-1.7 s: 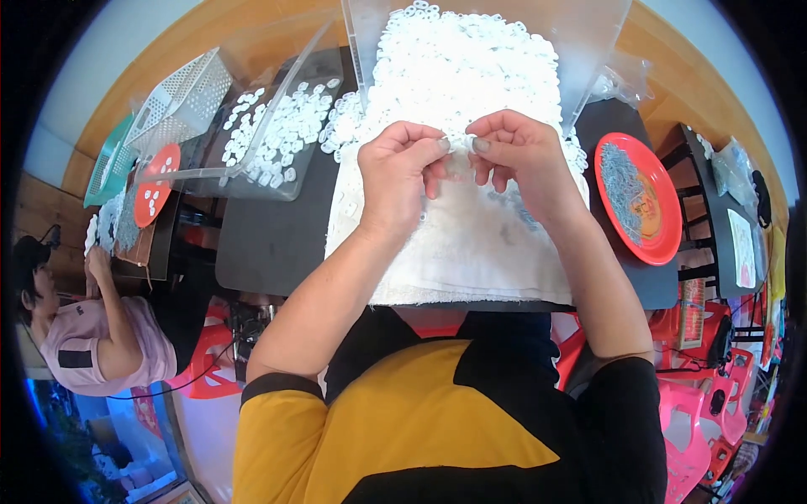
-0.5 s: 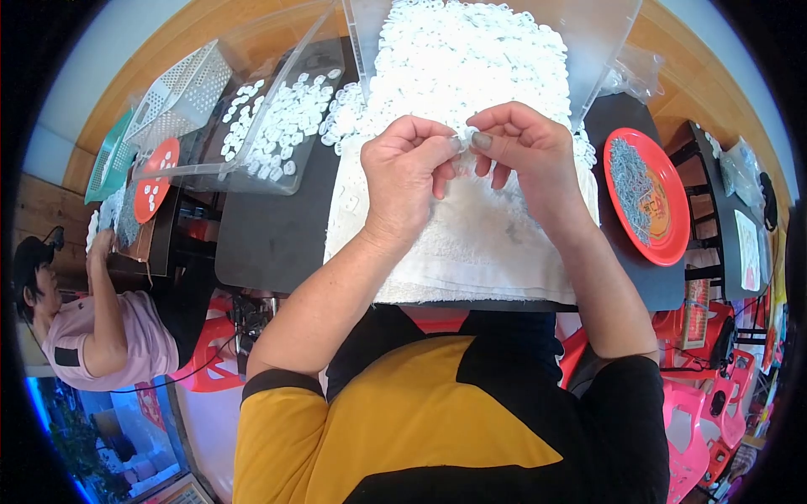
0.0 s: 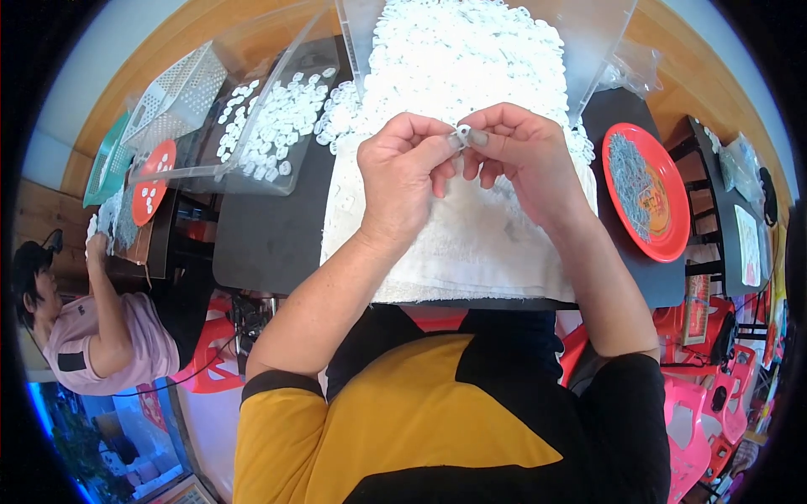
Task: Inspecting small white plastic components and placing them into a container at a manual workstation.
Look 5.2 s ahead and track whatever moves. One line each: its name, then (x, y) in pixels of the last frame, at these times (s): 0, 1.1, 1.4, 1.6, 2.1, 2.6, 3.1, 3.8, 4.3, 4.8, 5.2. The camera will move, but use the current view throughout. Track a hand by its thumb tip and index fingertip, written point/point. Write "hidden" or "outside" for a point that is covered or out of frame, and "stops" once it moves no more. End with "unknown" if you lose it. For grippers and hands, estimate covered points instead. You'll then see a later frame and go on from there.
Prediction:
small white oval plastic component: (462, 134) (469, 161) (469, 172) (467, 174) hidden hidden hidden (478, 153) (313, 61) hidden hidden
left hand: (450, 139)/(452, 137) (487, 180)/(471, 153) (494, 189)/(474, 168) (491, 197)/(471, 174) (476, 158)/(460, 127) (448, 128)/(441, 117) (444, 133)/(446, 126) (475, 167)/(472, 151) (326, 73)/(302, 64) (462, 183)/(468, 176) (482, 173)/(485, 170)
right hand: (477, 132)/(466, 131) (480, 152)/(476, 166) (478, 161)/(477, 173) (476, 166)/(475, 174) (469, 159)/(476, 164) (462, 177)/(459, 163) (467, 164)/(475, 165) (489, 143)/(491, 162) (504, 120)/(498, 141) (508, 104)/(506, 113) (509, 100)/(509, 110)

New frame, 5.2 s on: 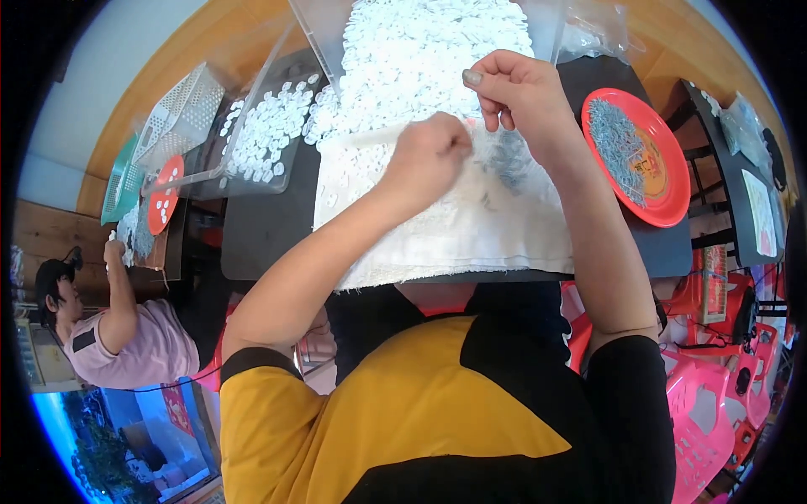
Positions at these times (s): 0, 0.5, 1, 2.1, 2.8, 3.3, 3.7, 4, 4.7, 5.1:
tiny metal wire spring: hidden (440, 137) (432, 142) (429, 132) hidden hidden (414, 132) (434, 112) stops
left hand: (460, 152)/(463, 149) (432, 138)/(433, 138) (424, 144)/(426, 127) (417, 129)/(425, 136) (311, 191)/(312, 184) (318, 179)/(315, 179) (414, 142)/(409, 125) (441, 125)/(433, 106) (413, 108)/(421, 108) (415, 108)/(420, 112)
right hand: (466, 76)/(470, 86) (452, 114)/(455, 120) (447, 145)/(448, 148) (441, 131)/(437, 128) (444, 175)/(443, 175) (444, 165)/(442, 166) (433, 120)/(433, 115) (448, 107)/(446, 102) (446, 104)/(443, 100) (445, 108)/(443, 107)

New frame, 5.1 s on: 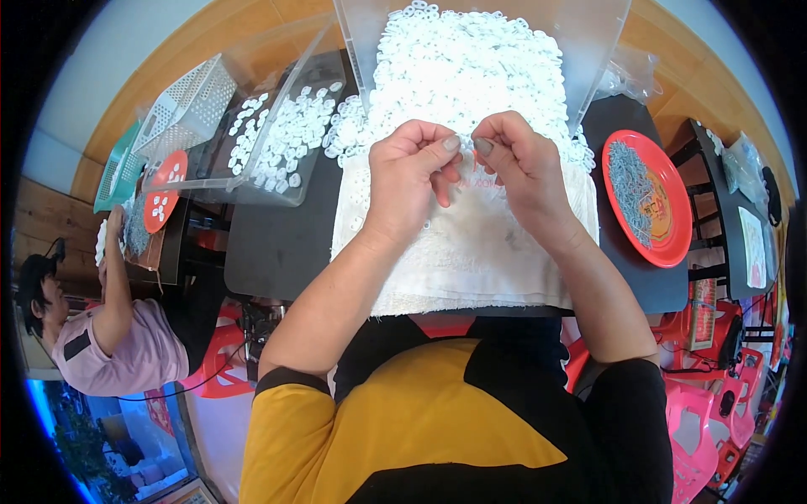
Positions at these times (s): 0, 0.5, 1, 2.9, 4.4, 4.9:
small white oval plastic component: hidden hidden hidden (520, 129) (471, 202) (469, 203)
left hand: (454, 139)/(457, 143) (458, 146)/(457, 151) (457, 152)/(457, 159) (439, 130)/(441, 134) (430, 125)/(432, 128) (436, 129)/(438, 132)
right hand: (484, 142)/(481, 141) (483, 146)/(482, 143) (475, 153)/(472, 150) (532, 105)/(531, 105) (486, 194)/(474, 193) (484, 200)/(476, 195)

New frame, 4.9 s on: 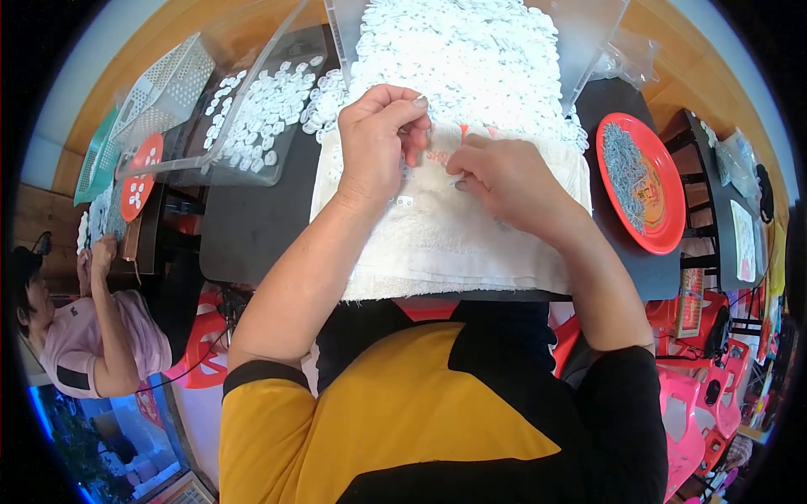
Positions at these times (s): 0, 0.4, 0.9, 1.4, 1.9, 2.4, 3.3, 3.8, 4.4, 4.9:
small white oval plastic component: (455, 180) (449, 188) (441, 199) (441, 199) (441, 199) (441, 199) (462, 150) (453, 170) (444, 191) (444, 173)
left hand: (421, 101)/(423, 105) (420, 102)/(423, 104) (406, 94)/(409, 97) (413, 101)/(414, 105) (418, 104)/(417, 106) (419, 106)/(418, 108) (425, 113)/(428, 115) (422, 108)/(423, 109) (421, 108)/(422, 109) (428, 113)/(430, 114)
right hand: (470, 177)/(462, 172) (470, 196)/(460, 187) (459, 187)/(436, 177) (460, 188)/(431, 179) (466, 188)/(439, 180) (468, 185)/(443, 178) (469, 155)/(464, 145) (462, 192)/(445, 188) (464, 176)/(457, 172) (457, 179)/(455, 173)

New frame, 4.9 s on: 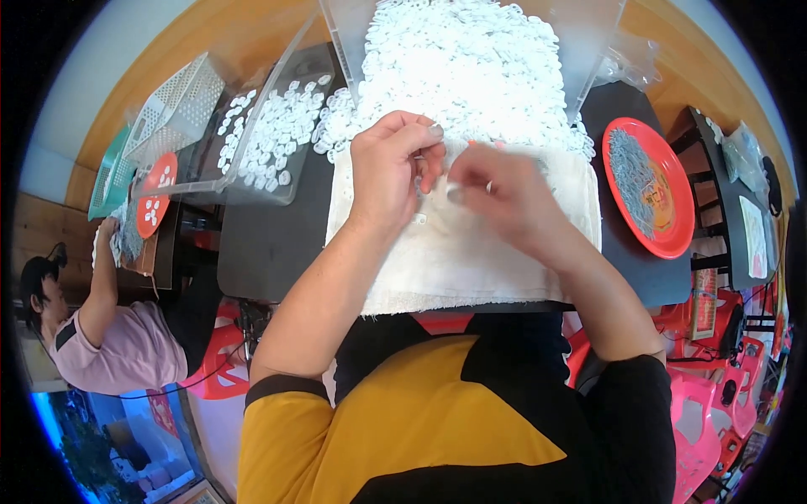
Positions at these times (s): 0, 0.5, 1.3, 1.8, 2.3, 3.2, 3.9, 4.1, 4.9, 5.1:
small white oval plastic component: (453, 189) (476, 134) (472, 136) (473, 136) (477, 158) (480, 171) (474, 141) (475, 140) (464, 205) (464, 205)
left hand: (434, 130)/(436, 132) (452, 141)/(455, 142) (461, 146)/(462, 147) (468, 147)/(462, 138) (489, 175)/(480, 142) (492, 195)/(478, 155) (468, 149)/(466, 151) (467, 146)/(465, 149) (453, 139)/(451, 145) (463, 148)/(461, 153)
right hand: (465, 194)/(463, 188) (492, 134)/(489, 134) (488, 137)/(481, 135) (487, 136)/(480, 135) (487, 147)/(481, 155) (487, 159)/(483, 167) (486, 142)/(480, 142) (489, 141)/(483, 142) (486, 152)/(483, 148) (489, 143)/(488, 140)

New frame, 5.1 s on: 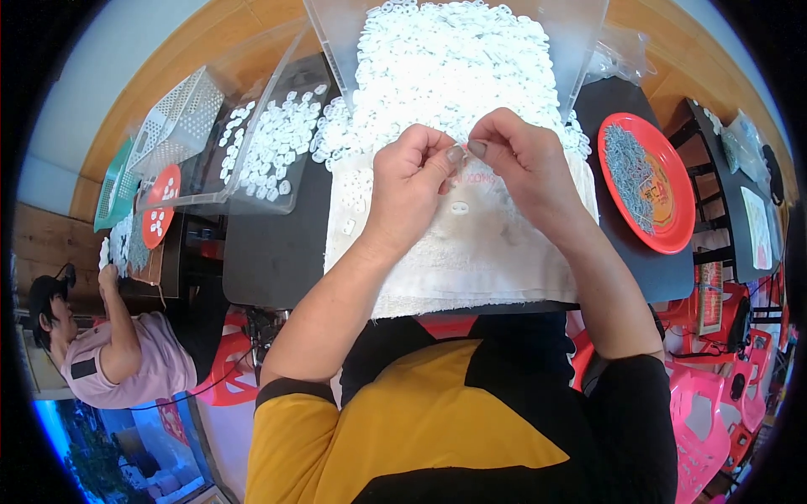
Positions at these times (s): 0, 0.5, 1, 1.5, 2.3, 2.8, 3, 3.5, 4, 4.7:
small white oval plastic component: (459, 208) (459, 208) hidden hidden (479, 133) (469, 135) (467, 135) (466, 138) (463, 145) hidden
left hand: (457, 151)/(455, 156) (454, 145)/(454, 152) (434, 124)/(436, 130) (441, 136)/(441, 142) (449, 142)/(454, 146) (450, 144)/(452, 146) (448, 144)/(450, 145) (456, 147)/(459, 148) (463, 155)/(459, 152) (451, 183)/(452, 182)
right hand: (482, 145)/(482, 142) (469, 147)/(468, 151) (472, 203)/(471, 197) (472, 215)/(462, 213) (496, 141)/(488, 135) (489, 137)/(482, 139) (487, 136)/(479, 138) (483, 139)/(475, 143) (480, 142)/(475, 151) (473, 182)/(469, 177)

